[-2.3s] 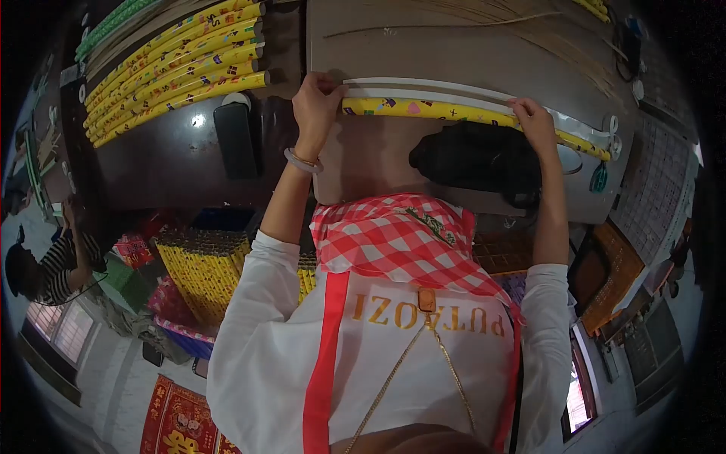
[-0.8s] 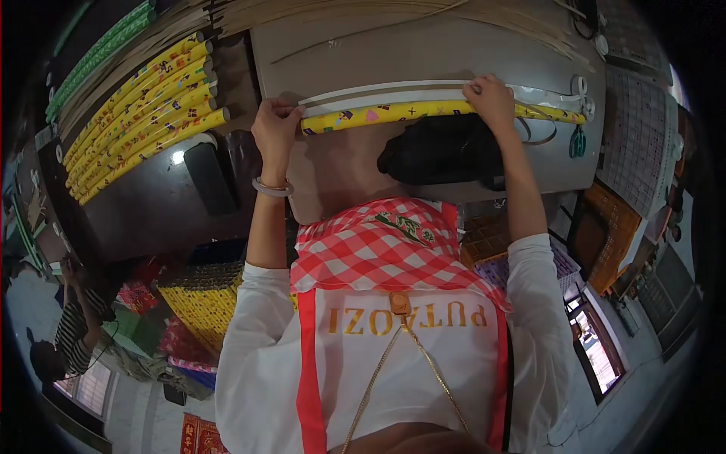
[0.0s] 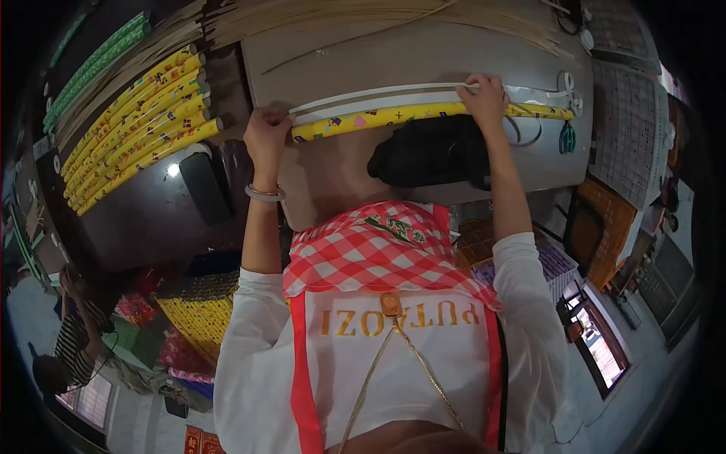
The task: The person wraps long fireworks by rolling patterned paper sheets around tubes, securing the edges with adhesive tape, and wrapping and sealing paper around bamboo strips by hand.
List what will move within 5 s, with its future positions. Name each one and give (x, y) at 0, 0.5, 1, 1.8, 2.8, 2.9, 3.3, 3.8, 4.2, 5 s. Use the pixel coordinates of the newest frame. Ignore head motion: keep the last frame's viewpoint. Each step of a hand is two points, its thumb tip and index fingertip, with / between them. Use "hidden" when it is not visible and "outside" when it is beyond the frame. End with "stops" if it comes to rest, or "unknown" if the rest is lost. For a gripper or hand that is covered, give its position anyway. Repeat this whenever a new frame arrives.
thin bamboo strip: (429, 90) (427, 93) (431, 93) (433, 92) (445, 99) (461, 107) (492, 118) (483, 97) (483, 100) (476, 88)
left hand: (290, 116)/(274, 114) (289, 118)/(273, 112) (291, 115)/(272, 110) (291, 116)/(273, 110) (303, 179)/(295, 172) (338, 185)/(333, 177) (448, 120)/(447, 116) (457, 85)/(450, 84) (454, 88)/(446, 84) (450, 88)/(444, 83)
right hand: (460, 88)/(469, 83) (468, 84)/(467, 80) (302, 114)/(298, 111) (456, 87)/(456, 83) (396, 102)/(400, 100) (410, 114)/(412, 114) (528, 141)/(526, 137) (524, 81)/(521, 83) (519, 89)/(523, 92) (529, 93)/(531, 93)

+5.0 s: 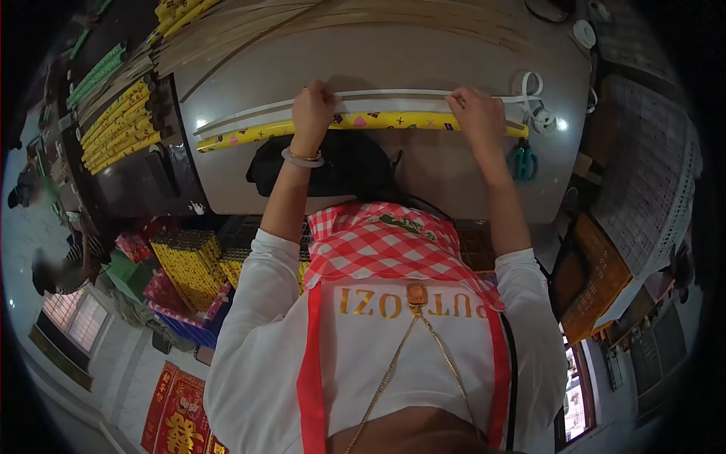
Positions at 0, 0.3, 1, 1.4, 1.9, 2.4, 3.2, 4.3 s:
left hand: (337, 98)/(328, 93) (337, 99)/(327, 94) (336, 99)/(326, 94) (332, 99)/(326, 94) (336, 97)/(328, 93) (336, 96)/(327, 93) (326, 97)/(314, 89) (449, 113)/(445, 100)
right hand: (450, 98)/(457, 99) (449, 96)/(456, 98) (449, 96)/(454, 98) (450, 100)/(458, 92) (358, 101)/(357, 98) (431, 93)/(429, 93) (424, 96)/(425, 98) (464, 92)/(472, 93)

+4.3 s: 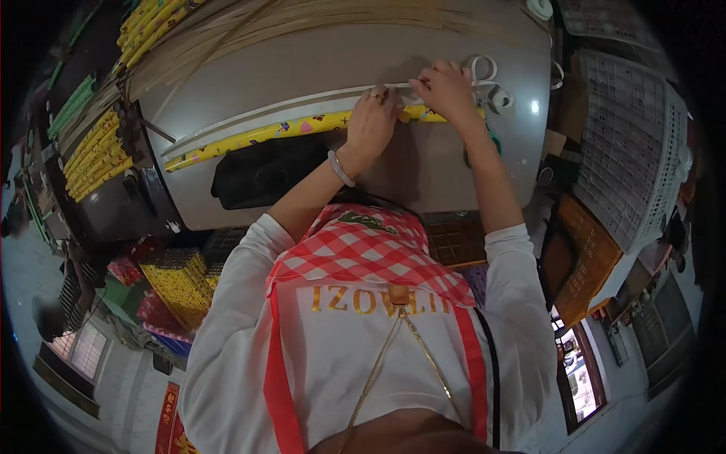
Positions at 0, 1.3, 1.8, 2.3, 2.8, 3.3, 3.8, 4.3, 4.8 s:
thin bamboo strip: (318, 100) (323, 99) (323, 99) (327, 98) (329, 99) (332, 99) (334, 96) (336, 98) (328, 99)
white tape backing strip: (483, 72) (483, 73) (483, 73) (485, 72) (520, 68) (533, 98) (556, 99) (563, 82) (563, 82)
right hand: (415, 83)/(425, 83) (417, 98)/(416, 88) (417, 87)/(421, 82) (416, 91)/(422, 89) (480, 86)/(485, 85) (530, 100)/(536, 101) (561, 111)/(564, 117) (543, 102)/(544, 94) (407, 114)/(420, 94)

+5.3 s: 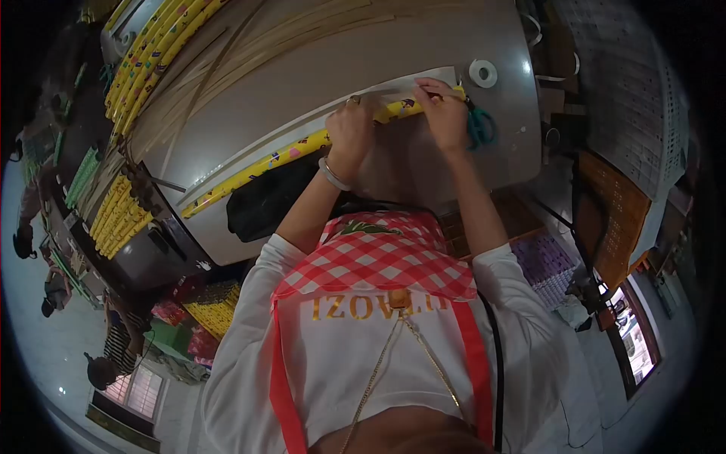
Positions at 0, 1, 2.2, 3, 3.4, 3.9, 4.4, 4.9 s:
thin bamboo strip: (307, 123) (295, 130) (294, 130) (312, 118) (306, 118) (302, 105) stops
left hand: (366, 113)/(365, 107) (363, 103)/(371, 95) (364, 103)/(384, 91) (369, 103)/(383, 93) (371, 100)/(378, 94) (378, 99)/(371, 99) (381, 95)/(373, 95) (218, 183)/(218, 174)
right hand: (418, 88)/(418, 85) (441, 80)/(448, 68) (439, 77)/(447, 63) (462, 74)/(481, 60) (446, 102)/(447, 89) (447, 84)/(451, 80) (462, 74)/(463, 69) (483, 146)/(482, 138)

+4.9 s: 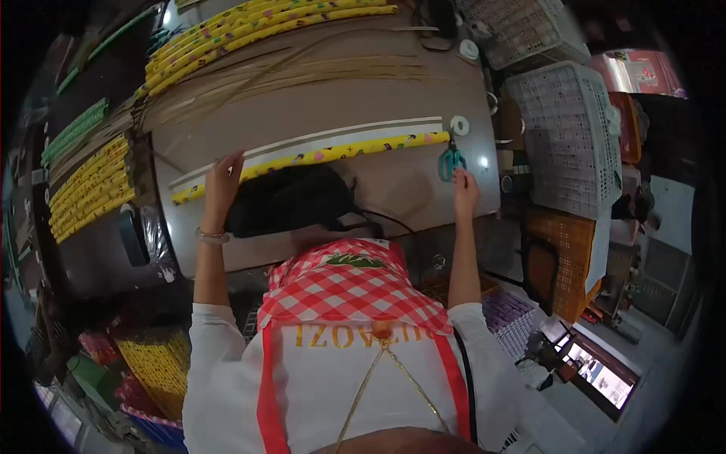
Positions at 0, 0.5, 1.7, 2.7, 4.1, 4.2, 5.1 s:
yellow patterned paper-wrapped tube: (318, 155) (318, 155) (310, 157) (294, 147) (295, 147) (293, 151) (305, 151)
left hand: (247, 156)/(247, 150) (213, 223)/(214, 214) (206, 196)/(206, 177) (192, 184)/(192, 175) (191, 190)/(189, 174) (192, 189)/(188, 170) (192, 190)/(191, 181)
right hand: (458, 172)/(456, 169) (351, 152)/(345, 133) (347, 154)/(345, 144) (330, 148)/(326, 135) (326, 147)/(324, 132) (327, 150)/(324, 135) (349, 151)/(348, 133)

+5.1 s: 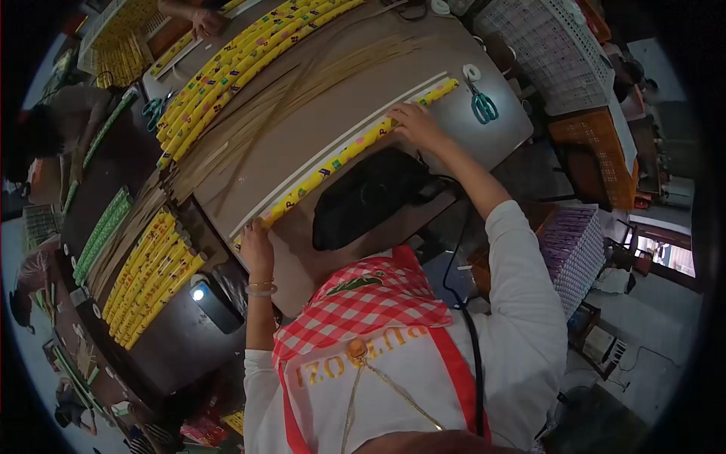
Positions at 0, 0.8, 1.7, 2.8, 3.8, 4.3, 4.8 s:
yellow patterned paper-wrapped tube: (349, 152) (335, 157) (335, 167) (324, 164) (321, 141) (324, 137) (328, 137)
thin bamboo strip: (343, 140) (343, 140) (339, 156) hidden hidden hidden hidden
right hand: (397, 130)/(389, 115) (404, 119)/(395, 108) (409, 127)/(397, 113) (406, 113)/(395, 105) (314, 169)/(307, 142) (348, 124)/(362, 94) (398, 104)/(434, 88)

